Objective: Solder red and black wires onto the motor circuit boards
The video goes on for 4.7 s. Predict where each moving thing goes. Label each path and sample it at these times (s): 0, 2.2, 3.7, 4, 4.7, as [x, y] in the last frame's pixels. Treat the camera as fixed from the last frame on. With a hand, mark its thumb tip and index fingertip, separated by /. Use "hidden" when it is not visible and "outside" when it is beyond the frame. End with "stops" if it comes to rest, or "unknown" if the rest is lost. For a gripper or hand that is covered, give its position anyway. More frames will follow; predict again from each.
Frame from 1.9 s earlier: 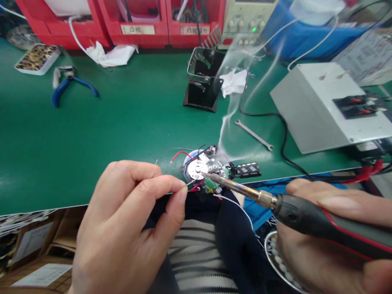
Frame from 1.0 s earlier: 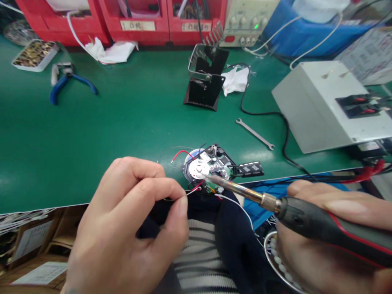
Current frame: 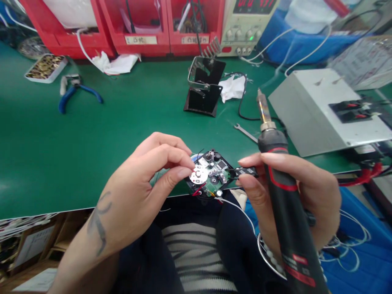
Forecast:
black and red soldering iron: [281, 188] [303, 182] hidden [300, 201] [294, 199]
left hand: [184, 163]/[191, 173] [187, 178]/[192, 187] [191, 172]/[187, 180] stops
right hand: [238, 180]/[263, 151] [246, 181]/[275, 149] unknown

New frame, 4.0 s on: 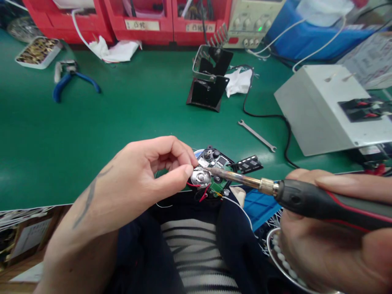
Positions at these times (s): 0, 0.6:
black and red soldering iron: [315, 202] [308, 200]
right hand: [360, 201]/[293, 153] [389, 183]/[304, 177]

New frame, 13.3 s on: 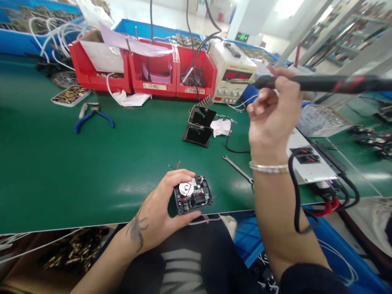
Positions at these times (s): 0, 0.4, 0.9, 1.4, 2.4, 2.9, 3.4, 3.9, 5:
black and red soldering iron: [227, 131] [212, 201] [236, 209] [237, 212] [247, 209] [224, 218] [274, 186] [243, 222] [220, 225]
left hand: [199, 206]/[193, 182] [196, 208]/[193, 185] [194, 210]/[192, 186] [195, 210]/[192, 184] [197, 213]/[190, 183] [194, 214]/[187, 197] [185, 211]/[190, 211] [185, 208]/[188, 203] [177, 201]/[183, 209]

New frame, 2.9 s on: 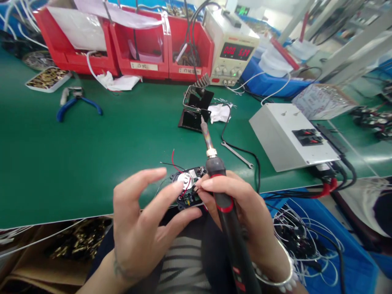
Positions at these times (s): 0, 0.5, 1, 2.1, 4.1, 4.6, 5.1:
black and red soldering iron: [224, 203] [282, 164] [247, 205] [220, 210] [238, 205] [229, 204] [220, 204]
left hand: [192, 200]/[184, 182] [183, 197]/[187, 197] [183, 194]/[185, 189] [174, 187]/[180, 195] [173, 192]/[173, 203] [175, 191]/[176, 204] [175, 191]/[179, 202]
right hand: [205, 206]/[207, 186] [324, 166]/[277, 155] [223, 199]/[235, 185] [199, 207]/[195, 196] [210, 195]/[217, 184] unknown

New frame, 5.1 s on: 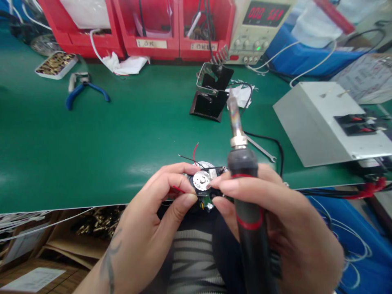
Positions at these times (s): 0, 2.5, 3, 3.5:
black and red soldering iron: [247, 208] hidden [307, 233] [291, 217]

